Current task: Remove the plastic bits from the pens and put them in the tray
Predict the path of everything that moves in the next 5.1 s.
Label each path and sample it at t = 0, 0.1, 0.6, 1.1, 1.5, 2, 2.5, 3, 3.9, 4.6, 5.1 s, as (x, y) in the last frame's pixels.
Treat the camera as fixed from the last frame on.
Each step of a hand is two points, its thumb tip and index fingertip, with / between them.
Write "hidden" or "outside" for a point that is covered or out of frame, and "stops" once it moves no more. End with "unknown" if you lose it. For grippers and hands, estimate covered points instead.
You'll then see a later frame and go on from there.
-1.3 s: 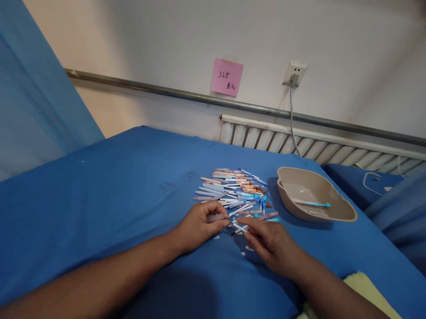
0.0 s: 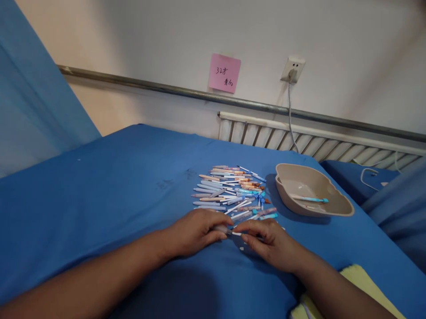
translucent pen barrel: (223, 229) (222, 229) (223, 233) (224, 236) (223, 236) (225, 228) (216, 220) stops
white pen refill: (237, 234) (236, 232) (253, 242) (238, 219) (236, 218) (237, 212) (230, 202) (234, 204) stops
left hand: (227, 237)/(236, 232) (227, 238)/(232, 232) (250, 246)/(248, 255) (234, 222)/(239, 233) (235, 221)/(237, 230) (232, 223)/(237, 225) (225, 209)/(229, 212) (228, 212)/(230, 216) stops
right hand: (244, 239)/(234, 236) (242, 236)/(238, 237) (263, 222)/(241, 207) (252, 224)/(244, 206) (247, 229)/(240, 206) (263, 211)/(256, 199) (267, 216)/(263, 220) (279, 223)/(275, 224) (270, 222)/(266, 218) (274, 216)/(266, 206) (268, 216)/(268, 215)

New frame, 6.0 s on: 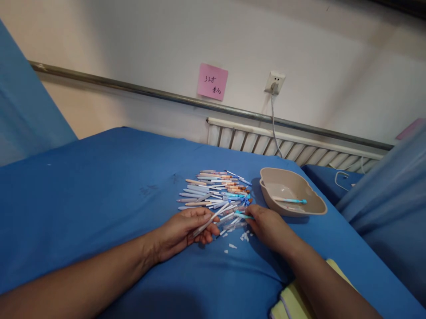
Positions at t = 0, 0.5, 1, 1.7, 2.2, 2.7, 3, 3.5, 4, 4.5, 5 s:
translucent pen barrel: (202, 229) (202, 230) (202, 230) (197, 226) (199, 228) (210, 223) (213, 224) (214, 223) (214, 223) (208, 230) (207, 230)
translucent pen top: hidden hidden hidden hidden (236, 211) (243, 209) (241, 212) (240, 213) (240, 214) (232, 228) (230, 230)
left hand: (214, 216)/(217, 222) (214, 218)/(216, 223) (215, 219)/(216, 221) (211, 214)/(212, 217) (214, 217)/(213, 218) (218, 221)/(215, 222) (218, 225)/(216, 223) (218, 226)/(216, 225) (218, 225)/(216, 224) (219, 234)/(219, 230) (218, 234)/(217, 235)
right hand: (249, 220)/(247, 218) (248, 206)/(245, 211) (248, 213)/(246, 216) (237, 227)/(231, 224) (241, 218)/(238, 215) (247, 209)/(244, 211) (247, 211)/(244, 213) (246, 211)/(245, 215) (246, 212)/(245, 216) (234, 232)/(228, 231) (232, 232)/(228, 233)

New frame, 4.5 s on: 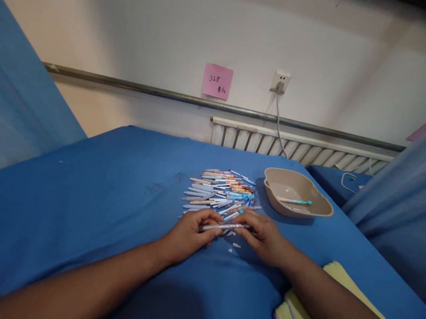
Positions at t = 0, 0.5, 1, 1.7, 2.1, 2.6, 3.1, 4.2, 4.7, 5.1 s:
translucent pen barrel: (212, 228) (212, 228) (213, 226) (220, 216) (222, 218) (224, 218) (217, 216) (225, 216) (226, 216) (211, 222)
translucent pen top: (236, 226) (234, 228) (234, 226) (239, 220) (240, 221) (240, 221) (239, 221) (245, 215) (246, 215) (229, 223)
left hand: (223, 232)/(223, 228) (223, 232)/(221, 233) (221, 227)/(222, 221) (216, 210)/(217, 217) (218, 215)/(217, 222) (219, 225)/(215, 216) (219, 219)/(218, 209) (217, 214)/(212, 216) (217, 219)/(214, 212) (216, 226)/(218, 219)
right hand: (238, 230)/(232, 229) (236, 230)/(232, 231) (236, 230)/(230, 230) (239, 223)/(233, 220) (238, 224)/(231, 221) (239, 224)/(231, 221) (239, 224)/(231, 222) (238, 221)/(239, 216) (237, 219)/(239, 217) (231, 231)/(224, 223)

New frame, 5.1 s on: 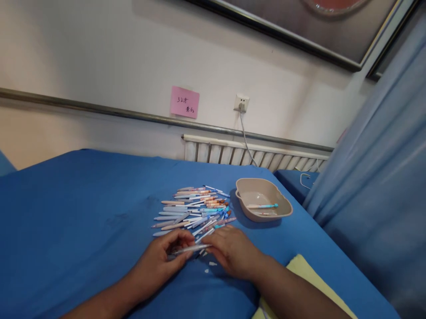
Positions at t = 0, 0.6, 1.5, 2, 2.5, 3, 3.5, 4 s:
translucent pen barrel: (187, 250) (256, 196) hidden hidden hidden hidden hidden hidden
translucent pen top: (205, 246) (265, 196) hidden hidden hidden hidden hidden hidden
white pen refill: hidden (208, 244) (208, 244) (208, 244) (208, 244) (208, 244) (216, 236) (220, 235)
left hand: (192, 253)/(194, 244) (189, 242)/(192, 244) (189, 241)/(191, 246) (177, 230)/(181, 227) (179, 234)/(182, 229) (203, 258)/(200, 255) (200, 244)/(201, 245) (207, 249)/(210, 249)
right hand: (207, 254)/(200, 247) (266, 199)/(263, 198) (257, 202)/(251, 200) (234, 216)/(223, 216) (232, 236)/(226, 237) (239, 224)/(234, 224) (235, 225)/(231, 226) (219, 238)/(217, 230)

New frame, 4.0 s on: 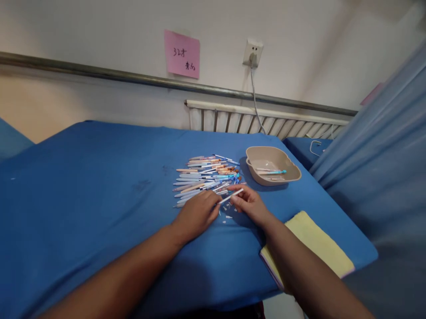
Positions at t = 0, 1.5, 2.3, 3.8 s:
white pen refill: (231, 196) (268, 183) (260, 186) (296, 196)
yellow cloth: (308, 250) (308, 250) (308, 250) (300, 238)
left hand: (220, 206)/(223, 206) (235, 265)/(246, 230) (242, 287)/(247, 261) (252, 304)/(244, 307)
right hand: (231, 198)/(228, 192) (269, 177)/(263, 182) (263, 180)/(258, 185) (292, 196)/(284, 194)

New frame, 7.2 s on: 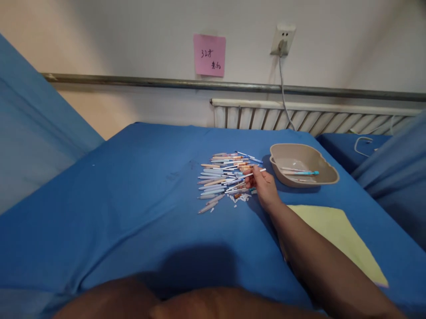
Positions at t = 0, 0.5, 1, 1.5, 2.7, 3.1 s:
translucent pen barrel: (208, 207) (208, 207) (208, 207) (212, 201) (221, 178) (222, 179)

